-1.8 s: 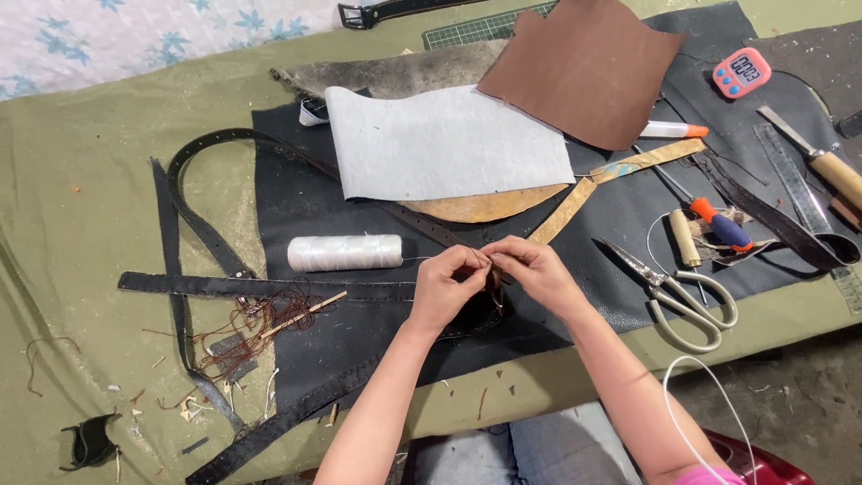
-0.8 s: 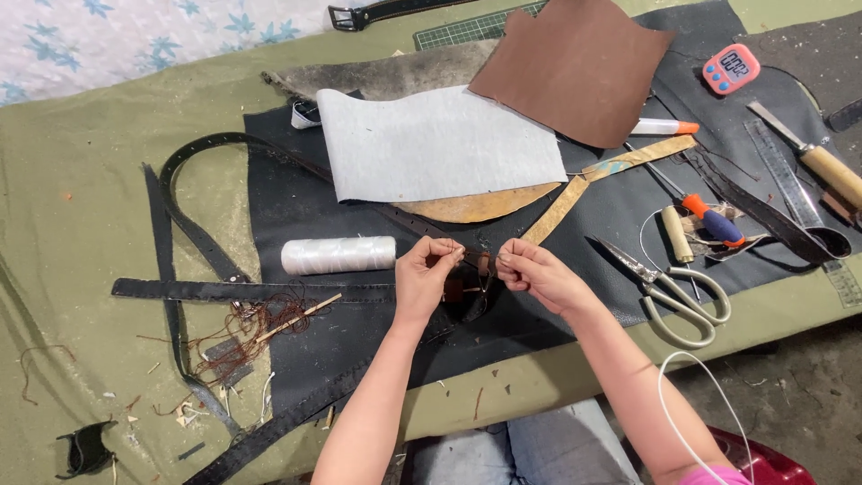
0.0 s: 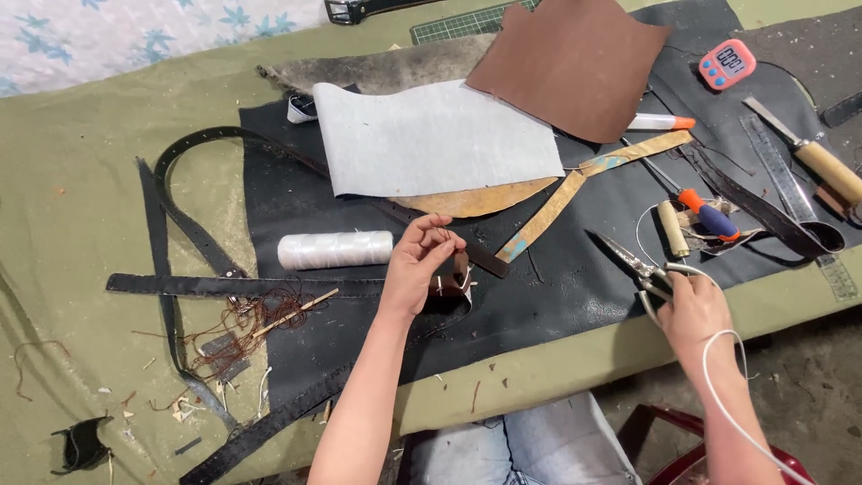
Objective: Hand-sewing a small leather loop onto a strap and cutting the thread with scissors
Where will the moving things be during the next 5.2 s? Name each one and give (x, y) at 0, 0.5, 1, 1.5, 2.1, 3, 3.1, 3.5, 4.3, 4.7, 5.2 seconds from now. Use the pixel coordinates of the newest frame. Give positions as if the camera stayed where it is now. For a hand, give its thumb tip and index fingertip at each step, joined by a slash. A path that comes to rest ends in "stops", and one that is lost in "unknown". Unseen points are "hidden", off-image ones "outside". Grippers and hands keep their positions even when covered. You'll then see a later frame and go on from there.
large metal scissors: (653, 279) (583, 307) (519, 349) (482, 361) (476, 351) (511, 347) (512, 345) (520, 346) (519, 340) (518, 339) (511, 327)
left hand: (449, 241)/(448, 222) (447, 240)/(444, 226) (435, 252)/(430, 237) (412, 298)/(402, 286) (421, 307)/(410, 295) (458, 299)/(457, 304) (461, 299)/(460, 304) (472, 298)/(464, 307) stops
right hand: (672, 306)/(675, 275) (568, 330)/(583, 299) (536, 339)/(491, 389) (494, 351)/(463, 405) (483, 349)/(455, 382) (524, 359)/(496, 373) (531, 356)/(503, 375) (554, 350)/(523, 375) (549, 337)/(520, 371) (561, 342)/(499, 381) (566, 320)/(491, 367)

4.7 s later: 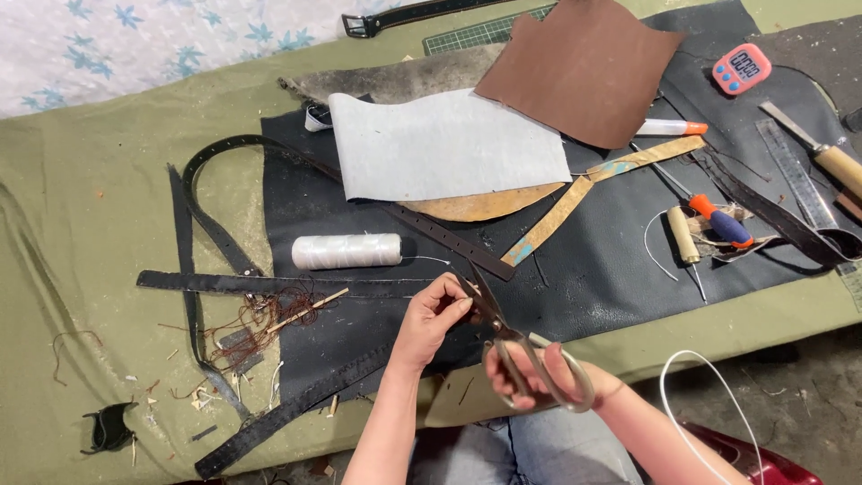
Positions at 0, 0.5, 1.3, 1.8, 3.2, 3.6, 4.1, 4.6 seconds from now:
large metal scissors: (512, 338) (508, 327) (610, 274) (622, 253) stops
black strap with brown leather loop: (334, 383) (334, 383) (334, 383) (334, 383) (335, 406) (335, 404) (331, 407) (325, 404)
left hand: (470, 299)/(464, 308) (473, 302)/(468, 309) (422, 270)/(417, 272) (483, 242)/(477, 239) (479, 313)/(463, 281) (483, 328)/(463, 283) (485, 337)/(480, 309) (468, 330)/(457, 296)
right hand: (555, 342)/(497, 381) (562, 322)/(490, 367) (602, 289)/(630, 268) (542, 278)/(536, 231) (491, 308)/(482, 297) (502, 300)/(490, 297) (503, 296)/(492, 294) (493, 298)/(487, 280)

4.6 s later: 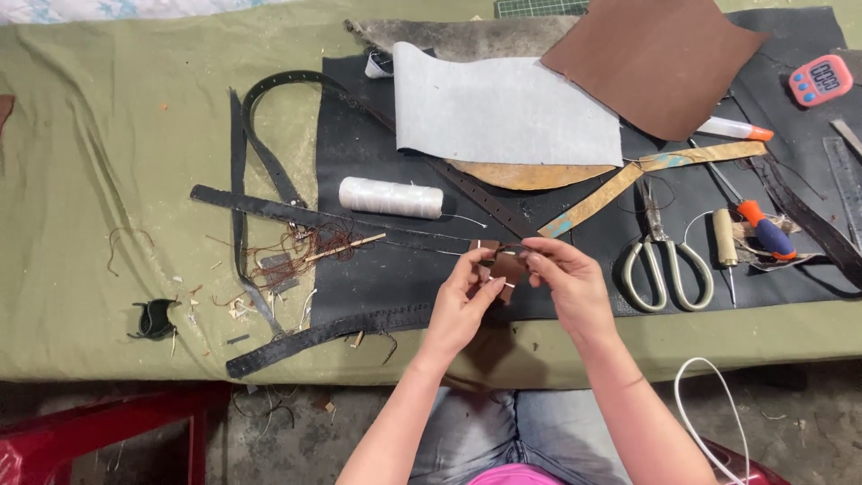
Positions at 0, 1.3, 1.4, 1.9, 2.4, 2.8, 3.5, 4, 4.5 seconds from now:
black strap with brown leather loop: (369, 319) (409, 270) (409, 270) (409, 270) (409, 270) (393, 304) (378, 247) (385, 246) (397, 248)
thin wooden stick: (345, 248) (386, 231) (418, 213) (348, 189) (471, 283) (526, 234) (555, 245) (578, 260) (578, 260)
left hand: (504, 283)/(498, 251) (375, 212)/(361, 202) (375, 211)/(364, 195) (338, 211)/(340, 211) (458, 291)/(456, 266) (472, 313)/(467, 304) (484, 298)/(483, 267) (483, 286)/(482, 266) (497, 285)/(491, 265)
right hand: (531, 260)/(528, 242) (674, 389)/(664, 383) unknown

